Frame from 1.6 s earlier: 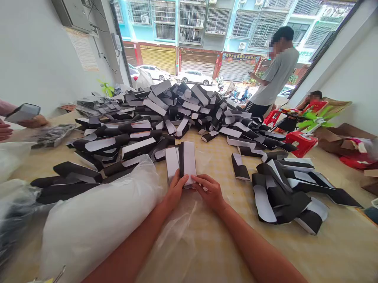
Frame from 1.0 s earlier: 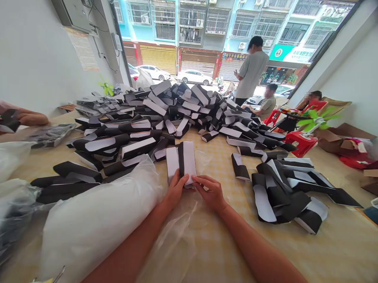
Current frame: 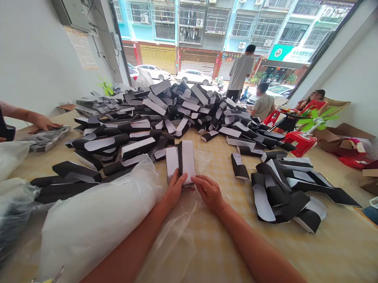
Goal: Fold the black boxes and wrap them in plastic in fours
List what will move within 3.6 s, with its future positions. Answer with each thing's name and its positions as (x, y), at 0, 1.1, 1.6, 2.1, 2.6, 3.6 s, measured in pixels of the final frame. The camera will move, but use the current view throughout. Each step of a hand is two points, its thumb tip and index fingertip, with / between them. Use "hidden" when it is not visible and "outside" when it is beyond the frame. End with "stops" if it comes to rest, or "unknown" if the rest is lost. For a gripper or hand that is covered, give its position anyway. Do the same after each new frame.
black and white folded box: (186, 163) (189, 162) (205, 153) (218, 172) (223, 196) (192, 159)
clear plastic bag: (202, 165) (202, 165) (202, 165) (202, 185) (197, 167) (199, 168)
left hand: (187, 173)/(187, 169) (192, 176)/(190, 168) (204, 200)/(202, 178) (203, 195)/(202, 198) (194, 187)/(196, 188) (204, 198)/(208, 201)
right hand: (196, 184)/(190, 178) (193, 186)/(197, 177) (207, 171)/(213, 166) (233, 188)/(231, 179) (237, 211)/(235, 202) (198, 175)/(200, 167)

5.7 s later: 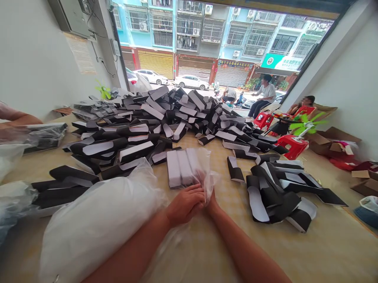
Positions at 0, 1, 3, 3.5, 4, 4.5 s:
black and white box piece: (245, 155) (245, 155) (245, 155) (245, 155) (245, 155) (232, 145)
clear plastic bag: (195, 173) (198, 177) (203, 171) (208, 182) stops
left hand: (202, 205)/(205, 207) (195, 196)/(204, 190) (205, 209)/(209, 212) (199, 203)/(205, 208) (195, 203)/(201, 209) (197, 206)/(202, 211)

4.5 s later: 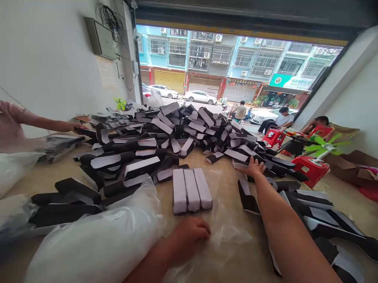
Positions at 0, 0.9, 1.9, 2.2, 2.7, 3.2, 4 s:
black and white box piece: (243, 167) (225, 169) (194, 206) (196, 207) (195, 208) (195, 207) (198, 206)
black and white box piece: (247, 196) (247, 196) (249, 200) (246, 196) (226, 179) (209, 196) (208, 194)
left hand: (203, 239)/(209, 247) (203, 234)/(210, 242) (198, 206)/(192, 199) (199, 207)/(194, 198) (198, 207)/(195, 196) (197, 205)/(198, 196) (195, 205)/(194, 190)
right hand: (234, 168)/(251, 157) (228, 175)/(226, 168) (241, 190)/(245, 185) (239, 198)/(245, 191) (228, 182)/(228, 173) (214, 200)/(209, 188) (210, 210)/(212, 198)

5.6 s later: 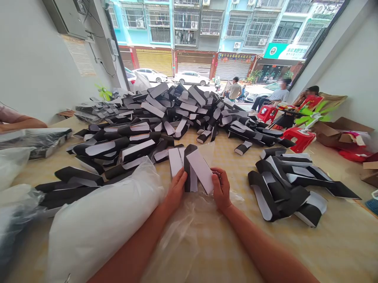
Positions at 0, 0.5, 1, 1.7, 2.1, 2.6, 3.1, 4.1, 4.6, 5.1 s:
black and white box piece: (201, 170) (204, 168) (201, 164) (205, 160) (204, 159) (204, 159) (205, 159) (200, 159) stops
right hand: (214, 174)/(211, 171) (213, 172)/(211, 174) (205, 178)/(208, 171) (209, 175)/(209, 170) (207, 176)/(209, 170) (207, 176)/(210, 170) (207, 176)/(209, 170) (199, 181)/(203, 169) stops

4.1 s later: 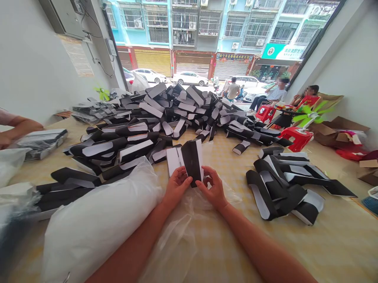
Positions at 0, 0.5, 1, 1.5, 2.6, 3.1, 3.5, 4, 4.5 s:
black and white box piece: (190, 163) (188, 163) (187, 163) (188, 163) (202, 181) (221, 191) (212, 175) (199, 159) (200, 159)
black and white box piece: (198, 159) (196, 159) (195, 159) (195, 160) (206, 172) (223, 186) (214, 171) (201, 156) (201, 156)
clear plastic bag: (197, 197) (197, 197) (197, 197) (197, 197) (204, 201) (205, 175) (205, 170) (197, 158) (199, 158)
left hand: (191, 177)/(187, 168) (191, 177)/(186, 167) (191, 177)/(187, 168) (191, 177)/(187, 168) (201, 190)/(200, 191) (191, 184)/(198, 178) (192, 186)/(201, 179) (191, 183)/(199, 174) (193, 181)/(199, 173)
right hand: (198, 181)/(201, 169) (197, 182)/(199, 169) (196, 183)/(199, 170) (195, 183)/(198, 169) (226, 192)/(217, 175) (237, 205)/(229, 190) (217, 187)/(216, 175) (209, 168)/(206, 163) (209, 167)/(207, 158)

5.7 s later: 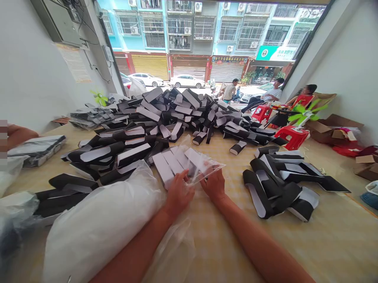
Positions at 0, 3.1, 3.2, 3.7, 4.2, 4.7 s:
black and white folded box: (184, 160) (184, 160) (184, 160) (203, 158) stops
black and white box piece: (197, 163) (198, 161) (198, 161) (214, 161) stops
black and white box piece: (198, 160) (198, 158) (198, 158) (214, 158) stops
clear plastic bag: (193, 164) (196, 170) (196, 170) (207, 173) (204, 172) (199, 166)
left hand: (191, 185)/(190, 170) (202, 199)/(210, 197) (202, 200)/(211, 198) (208, 208)/(214, 203) (192, 187)/(200, 183) (192, 186)/(197, 182)
right hand: (201, 172)/(202, 162) (186, 189)/(185, 178) (186, 189)/(185, 178) (189, 182)/(192, 171) (192, 183)/(186, 180) (194, 177)/(186, 174)

